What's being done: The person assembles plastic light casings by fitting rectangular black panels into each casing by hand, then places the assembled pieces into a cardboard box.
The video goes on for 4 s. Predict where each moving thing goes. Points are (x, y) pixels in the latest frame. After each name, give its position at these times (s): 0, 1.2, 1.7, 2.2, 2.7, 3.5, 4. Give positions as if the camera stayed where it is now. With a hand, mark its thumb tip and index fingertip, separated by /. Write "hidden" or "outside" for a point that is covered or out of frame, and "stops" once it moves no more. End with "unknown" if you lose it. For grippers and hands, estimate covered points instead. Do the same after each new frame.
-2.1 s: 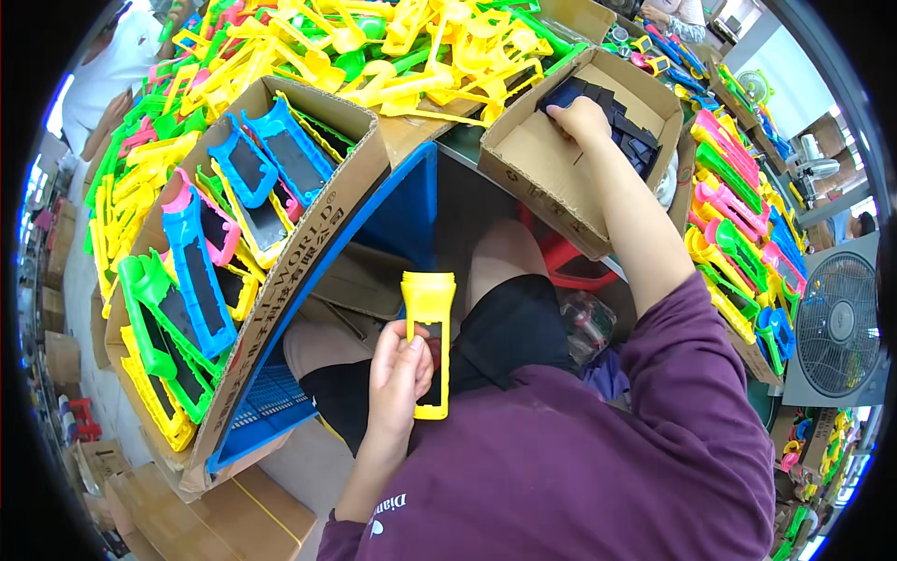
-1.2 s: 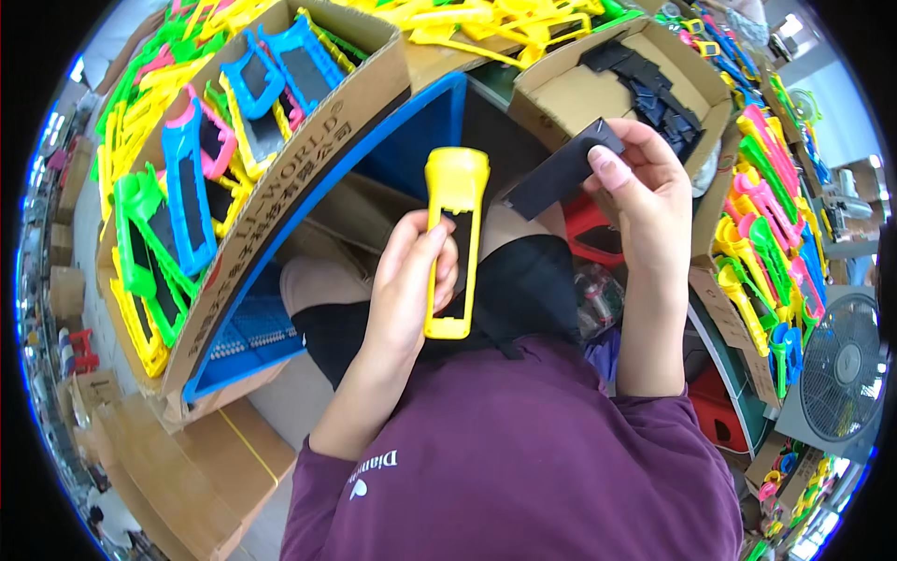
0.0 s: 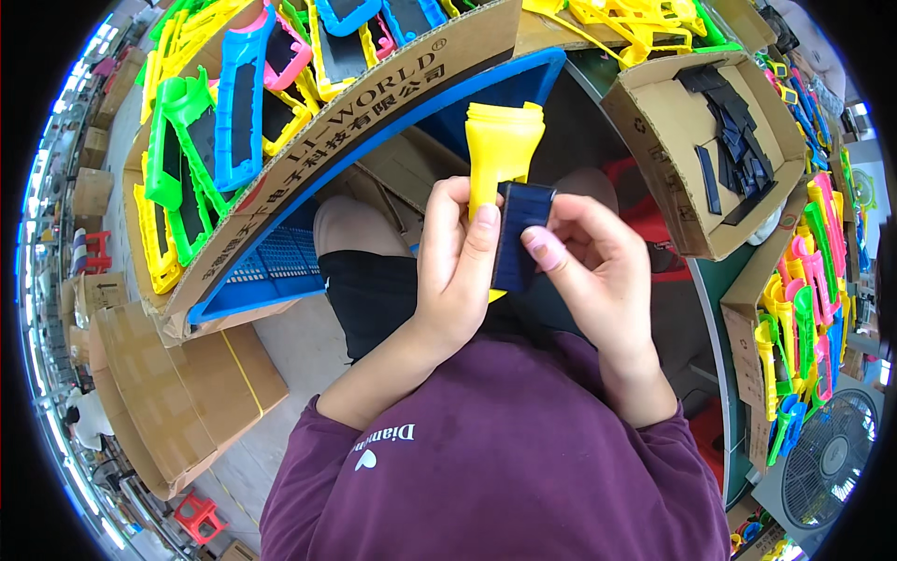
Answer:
yellow light casing: (499, 196) (499, 199) (476, 199) (486, 208) (461, 177) (422, 202) (342, 7)
black rectangular panel: (520, 236) (489, 244) (480, 236) (483, 251) (468, 203) (432, 254) (328, 16)
left hand: (493, 209)/(502, 197) (501, 225)/(486, 199) (489, 217)/(478, 185) (490, 226)/(480, 200) (482, 215)/(456, 167) (361, 267)/(442, 173) (389, 249)/(407, 191)
right hand: (530, 239)/(539, 215) (510, 211)/(517, 156) (501, 219)/(493, 183) (497, 226)/(494, 199) (494, 241)/(484, 205) (446, 319)/(454, 250) outside

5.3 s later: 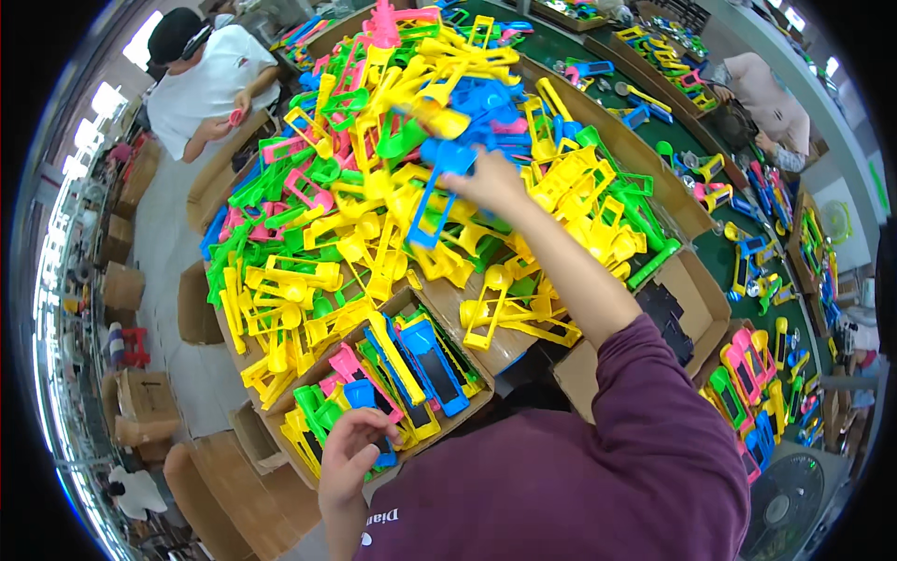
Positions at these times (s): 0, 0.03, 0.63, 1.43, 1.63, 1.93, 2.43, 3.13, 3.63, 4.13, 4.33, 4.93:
blue light casing: (440, 194) (435, 206) (541, 293) (523, 278) (530, 253) (501, 219) (484, 258) (505, 280) hidden hidden hidden hidden
bunch of mostly yellow casings: (582, 210) (582, 210) (583, 237) (553, 211) (551, 176) (460, 124) (436, 179) (441, 191) (443, 166) (460, 184) (475, 182) (474, 171)
blue light casing: hidden hidden hidden hidden hidden hidden hidden (352, 112) (358, 121) (357, 207) (372, 237) (372, 237)
left hand: (376, 451)/(380, 424) (376, 449)/(380, 421) (346, 416)/(346, 401) (522, 250)/(540, 250) (529, 229)/(543, 224) (489, 191)/(517, 175) (470, 236)/(525, 251) (364, 117)/(363, 118) (361, 137)/(355, 129) (334, 238)/(330, 235) (346, 266)/(323, 265) (321, 403)/(312, 393)
right hand: (455, 173)/(484, 146) (447, 189)/(476, 158) (618, 180)/(636, 179) (599, 176)/(574, 189) (595, 164)/(577, 165) (496, 105)/(504, 85) (521, 156)/(515, 132) (499, 275)/(508, 243) (465, 226)/(472, 195) (499, 229)/(499, 210) (525, 259)/(525, 243) (516, 190)/(525, 166)

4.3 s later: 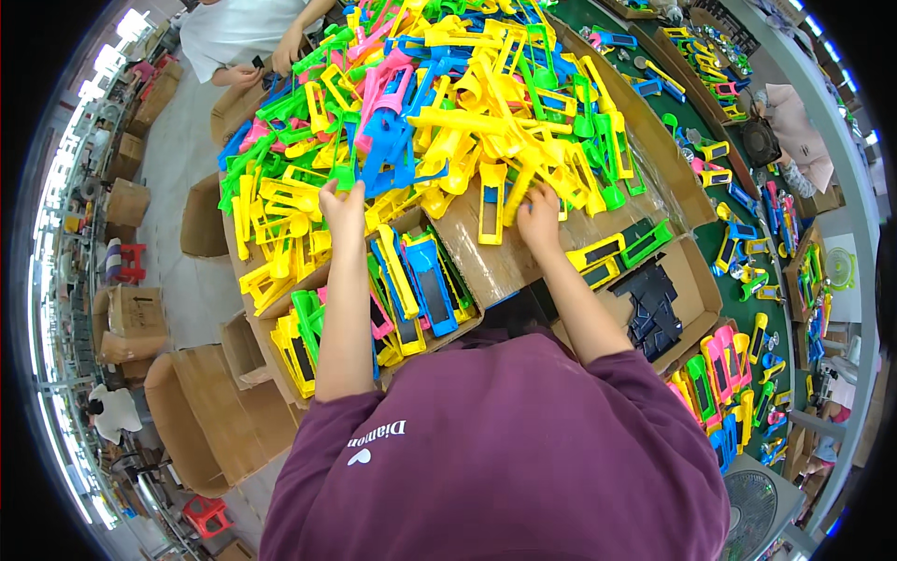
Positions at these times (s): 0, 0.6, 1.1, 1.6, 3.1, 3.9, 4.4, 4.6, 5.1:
bunch of mostly yellow casings: (491, 129) (492, 118) (478, 108) (483, 131) stops
yellow casing with black panel: hidden hidden (294, 343) (267, 342) (298, 351) stops
yellow light casing: hidden hidden (233, 234) (233, 234) (233, 227) (224, 256) (315, 399) (355, 413) (360, 410)
black rectangular panel: hidden hidden hidden hidden hidden hidden (635, 280) (471, 214) (443, 205)
left hand: (359, 182)/(336, 181) (312, 308)/(306, 298) (310, 335)/(312, 328) (262, 349)/(271, 339) (254, 232)/(248, 228) (223, 273)/(225, 259) (328, 415)/(333, 384) (348, 436)/(367, 406) (359, 445)/(348, 415)
right hand: (526, 206)/(528, 191) (528, 138)/(539, 119) (483, 144)/(477, 143) (332, 317)/(335, 321) (437, 354)/(434, 355) (623, 329)/(636, 324) (623, 279)/(632, 277) (486, 230)/(480, 226) (437, 215)/(444, 210)

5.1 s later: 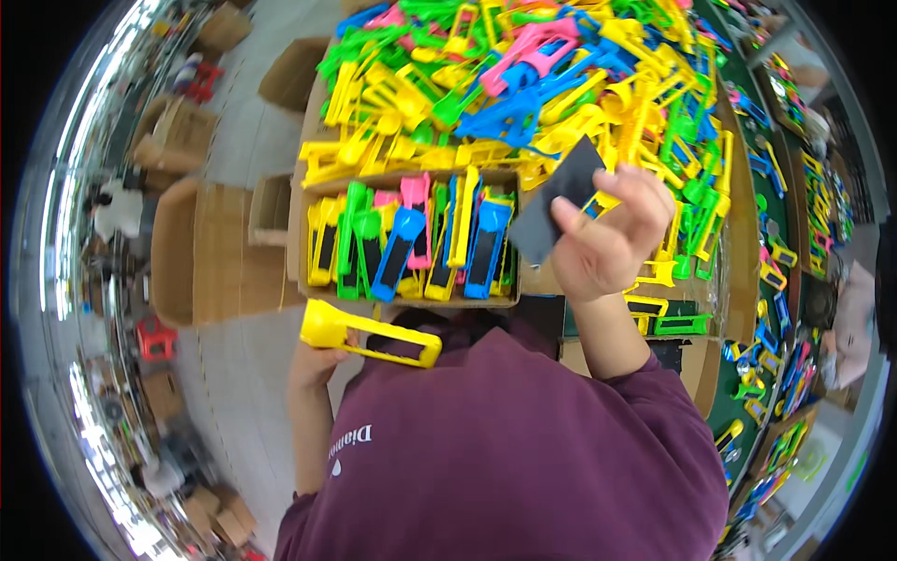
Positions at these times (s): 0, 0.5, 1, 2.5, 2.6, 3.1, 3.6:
yellow light casing: (369, 334) (218, 301) (185, 336) (218, 370) (218, 369) (202, 361) (190, 310)
black rectangular panel: (556, 201) (334, 274) (224, 332) (247, 361) (246, 362) (228, 360) (219, 314)
left hand: (346, 360)/(348, 327) (285, 292)/(295, 280) (217, 346)/(223, 350) (239, 361)/(246, 352) (239, 362)/(246, 351) (226, 359)/(229, 348) (219, 311)/(223, 307)
right hand: (544, 204)/(558, 208) (345, 271)/(342, 254) (229, 344)/(226, 339) (245, 360)/(248, 355) (245, 361)/(247, 356) (222, 359)/(225, 349) (210, 305)/(214, 300)

